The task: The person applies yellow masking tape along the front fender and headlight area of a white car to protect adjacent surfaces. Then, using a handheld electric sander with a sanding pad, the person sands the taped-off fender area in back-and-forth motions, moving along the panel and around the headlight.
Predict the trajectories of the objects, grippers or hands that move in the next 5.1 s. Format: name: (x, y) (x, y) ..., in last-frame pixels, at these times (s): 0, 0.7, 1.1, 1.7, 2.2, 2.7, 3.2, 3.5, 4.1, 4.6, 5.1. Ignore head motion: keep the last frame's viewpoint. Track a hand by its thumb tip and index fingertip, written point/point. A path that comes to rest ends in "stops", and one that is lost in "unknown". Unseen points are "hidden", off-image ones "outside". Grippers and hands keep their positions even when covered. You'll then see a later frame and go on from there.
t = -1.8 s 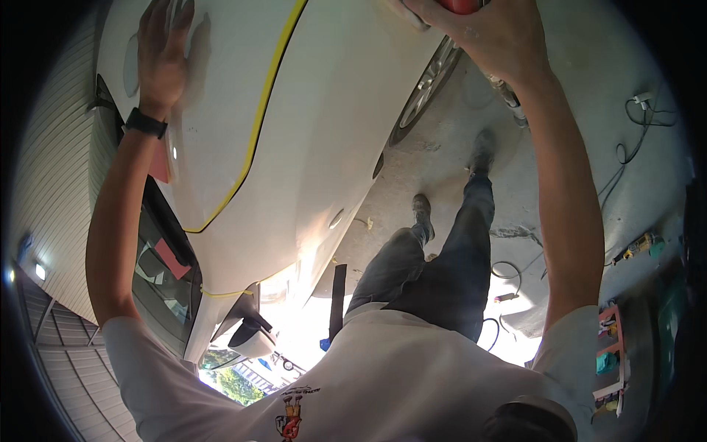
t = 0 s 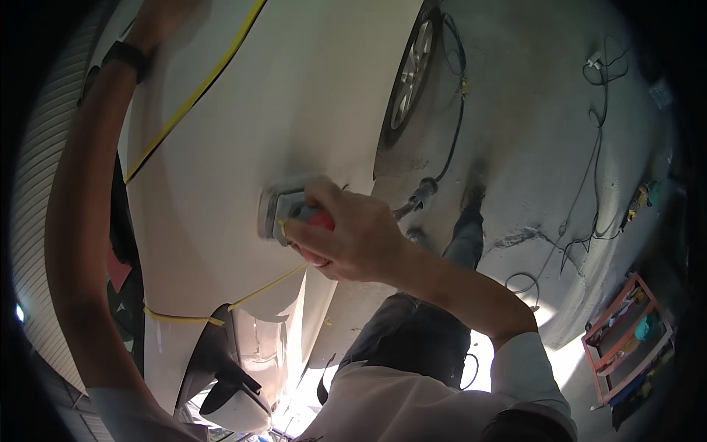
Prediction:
red and gray handheld sander: (296, 217) (321, 127) outside (623, 116) (630, 102) (667, 203) (677, 230) hidden (669, 193) (674, 209) (659, 234)
dark air hose: (457, 130) (476, 54) (535, 64) (554, 113) (565, 158) (625, 106) (631, 155) (644, 132) (617, 142) (606, 158) (582, 183)
left hand: outside outside outside (431, 358)/(433, 349) (456, 347)/(447, 345) (571, 307)/(561, 306) (595, 274)/(578, 280) (618, 276)/(603, 283) (642, 283)/(628, 272) (498, 382)/(496, 379) (486, 417)/(487, 414)
right hand: (301, 238)/(289, 222) (313, 163)/(303, 127) outside (616, 130)/(628, 98) (625, 124)/(635, 79) (659, 227)/(674, 190) (670, 244)/(681, 220) unknown

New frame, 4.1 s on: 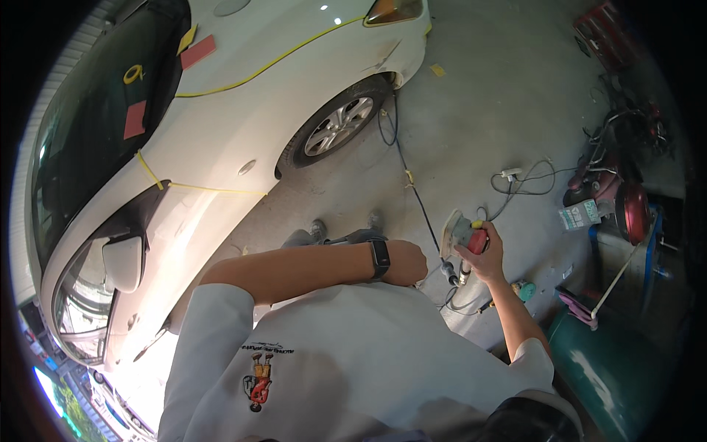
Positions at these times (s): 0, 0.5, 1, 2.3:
red and gray handheld sander: (466, 236) (465, 245) (432, 249) (319, 102)
dark air hose: (414, 190) (400, 196) (373, 202) (321, 140)
left hand: (413, 282)/(401, 271) (306, 356)/(306, 355) (296, 395)/(299, 396) (322, 161)/(329, 150)
right hand: (457, 249)/(474, 229) (456, 259)/(472, 235) (421, 265)/(438, 238) (322, 116)/(322, 91)

